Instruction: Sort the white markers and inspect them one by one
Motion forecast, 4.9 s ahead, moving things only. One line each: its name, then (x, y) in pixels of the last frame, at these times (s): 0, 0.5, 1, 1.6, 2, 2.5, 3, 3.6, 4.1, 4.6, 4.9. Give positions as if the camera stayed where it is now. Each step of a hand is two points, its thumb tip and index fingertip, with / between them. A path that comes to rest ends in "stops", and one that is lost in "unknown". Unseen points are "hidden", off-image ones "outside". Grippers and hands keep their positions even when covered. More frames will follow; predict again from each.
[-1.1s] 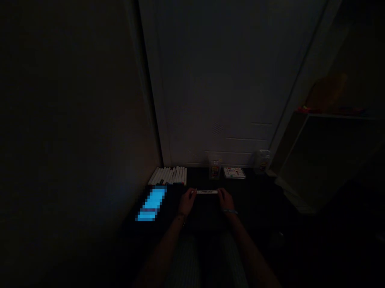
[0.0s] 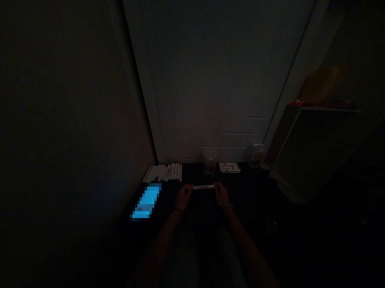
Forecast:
left hand: (193, 187)/(194, 188) (192, 187)/(193, 188) (192, 187)/(193, 188) (192, 187)/(193, 189) (192, 187)/(193, 189) (192, 187)/(193, 188) (193, 187)/(194, 192) (193, 187)/(194, 189) (192, 187)/(193, 187) (189, 185)/(190, 181) (191, 186)/(192, 182)
right hand: (216, 186)/(213, 185) (215, 186)/(212, 185) (214, 186)/(212, 186) (215, 186)/(212, 186) (215, 186)/(212, 186) (215, 186)/(212, 186) (215, 185)/(214, 189) (215, 186)/(213, 185) (213, 187)/(212, 181) (210, 191)/(208, 185) (210, 190)/(209, 186)

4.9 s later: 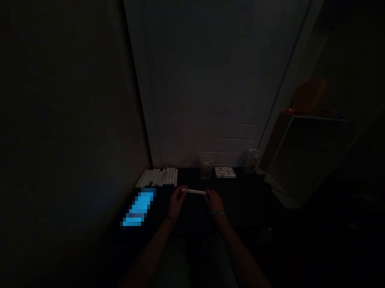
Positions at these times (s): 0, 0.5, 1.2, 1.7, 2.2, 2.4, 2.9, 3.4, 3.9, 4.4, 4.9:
white marker with black lettering: (195, 191) (205, 197) (206, 195) (206, 198) (206, 199) (201, 192) (202, 191) (204, 192) (201, 201) stops
left hand: (186, 192)/(187, 188) (210, 199)/(210, 196) (207, 196)/(209, 193) (209, 199)/(211, 195) (210, 199)/(211, 197) (199, 193)/(200, 189) (195, 191)/(194, 191) (198, 195)/(199, 190) (201, 202)/(205, 193) stops
right hand: (206, 196)/(204, 192) (205, 197)/(203, 197) (203, 198)/(201, 194) (204, 198)/(201, 198) (203, 198)/(204, 198) (207, 194)/(208, 190) (214, 190)/(212, 185) (211, 192)/(209, 190) (200, 205)/(197, 199) (202, 203)/(200, 197) (202, 202)/(201, 197)

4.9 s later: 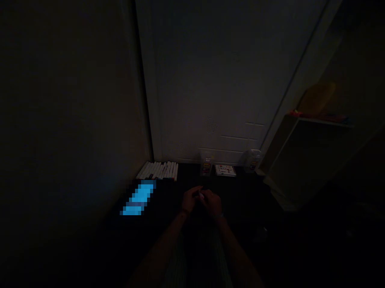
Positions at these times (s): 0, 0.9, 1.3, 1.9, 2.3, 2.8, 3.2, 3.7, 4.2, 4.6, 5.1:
white marker with black lettering: (202, 195) (202, 193) (203, 191) (206, 189) (208, 189) (205, 189) (204, 187) stops
left hand: (199, 196)/(203, 188) (202, 193)/(204, 189) (202, 192)/(203, 189) (203, 193)/(204, 190) (204, 194)/(205, 189) (196, 187)/(197, 192) (195, 186)/(196, 187) (192, 185)/(195, 188) (191, 185)/(193, 187) (191, 185)/(193, 185) (191, 185)/(189, 179)
right hand: (201, 198)/(200, 193) (203, 195)/(202, 190) (203, 194)/(202, 190) (207, 191)/(207, 187) (220, 185)/(219, 183) (218, 185)/(216, 186) (217, 185)/(214, 187) (216, 186)/(213, 186) (218, 185)/(213, 183) stops

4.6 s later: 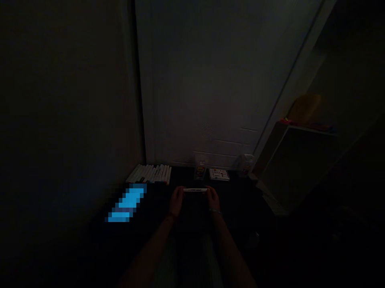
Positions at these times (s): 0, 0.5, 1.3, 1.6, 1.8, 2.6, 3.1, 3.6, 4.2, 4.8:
left hand: (184, 189)/(186, 189) (184, 189)/(182, 183) (184, 190)/(182, 183) (183, 189)/(181, 183) (182, 189)/(181, 183) (183, 190)/(182, 184) (184, 190)/(184, 185) (186, 191)/(185, 185) (184, 189)/(184, 185) (182, 189)/(183, 187)

